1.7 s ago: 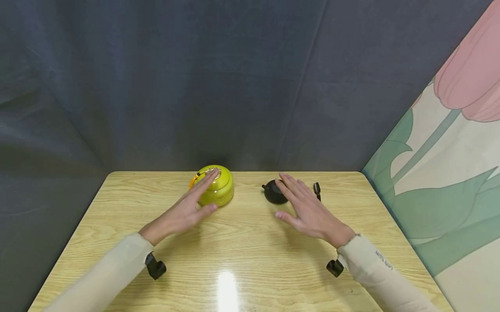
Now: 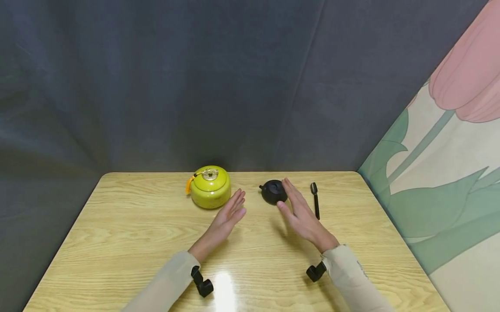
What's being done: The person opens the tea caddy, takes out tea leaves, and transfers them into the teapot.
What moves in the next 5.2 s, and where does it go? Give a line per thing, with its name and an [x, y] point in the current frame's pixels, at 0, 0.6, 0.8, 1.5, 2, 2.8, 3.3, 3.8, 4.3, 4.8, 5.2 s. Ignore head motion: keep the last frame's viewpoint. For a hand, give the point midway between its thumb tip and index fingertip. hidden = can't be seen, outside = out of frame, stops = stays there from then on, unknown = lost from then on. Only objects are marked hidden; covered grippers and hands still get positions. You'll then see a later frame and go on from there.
left hand: [248, 198] [258, 193] [260, 192] [260, 188] [268, 186] stops

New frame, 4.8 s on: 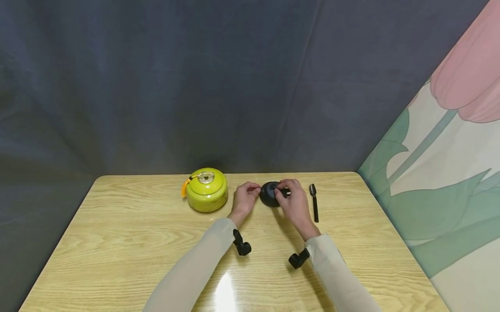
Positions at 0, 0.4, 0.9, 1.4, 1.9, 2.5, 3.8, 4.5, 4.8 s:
small black teapot lid: [273, 191] [273, 196] [273, 209] [272, 220] [273, 225] stops
left hand: [266, 188] [266, 188] [266, 188] [266, 188] [266, 188] [266, 188] [259, 194] [251, 205] [237, 206]
right hand: [282, 189] [282, 196] [281, 209] [280, 219] [281, 224] [282, 226] [284, 221] [273, 218] [269, 215]

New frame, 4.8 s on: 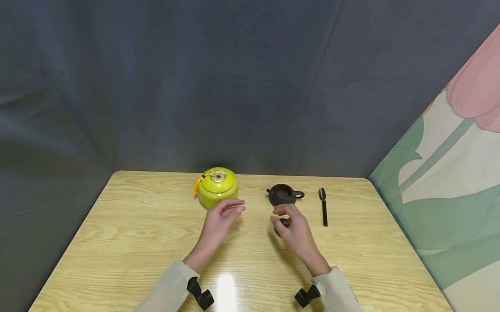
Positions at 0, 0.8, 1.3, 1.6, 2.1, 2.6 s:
left hand: [248, 205] [223, 204] [210, 199] [210, 197] [210, 193] [212, 189]
right hand: [278, 216] [265, 210] [251, 203] [244, 201] [233, 180] [222, 172]

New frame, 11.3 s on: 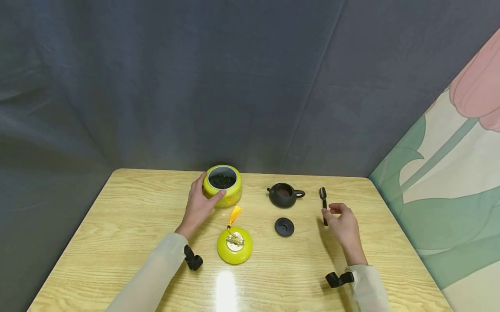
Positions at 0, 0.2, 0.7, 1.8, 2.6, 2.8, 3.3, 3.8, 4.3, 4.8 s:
dark tea scoop: [324, 205] [324, 205] [325, 205] [325, 205] [330, 205] [331, 204] [333, 204] [333, 200] [328, 191] [312, 189]
right hand: [331, 208] [336, 212] [334, 212] [334, 217] [341, 214] [343, 211] [348, 207] [347, 201] [342, 193] [324, 190]

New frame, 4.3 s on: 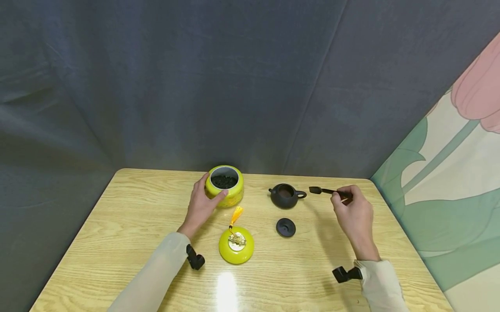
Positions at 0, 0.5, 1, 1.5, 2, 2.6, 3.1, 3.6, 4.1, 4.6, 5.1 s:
dark tea scoop: [330, 192] [313, 189] [301, 190] [281, 185] [270, 184] [255, 179] [244, 178] [236, 178] [233, 179] stops
right hand: [343, 194] [325, 191] [311, 192] [293, 187] [280, 187] [264, 181] [254, 180] [245, 178] [241, 178] [238, 181] [238, 182]

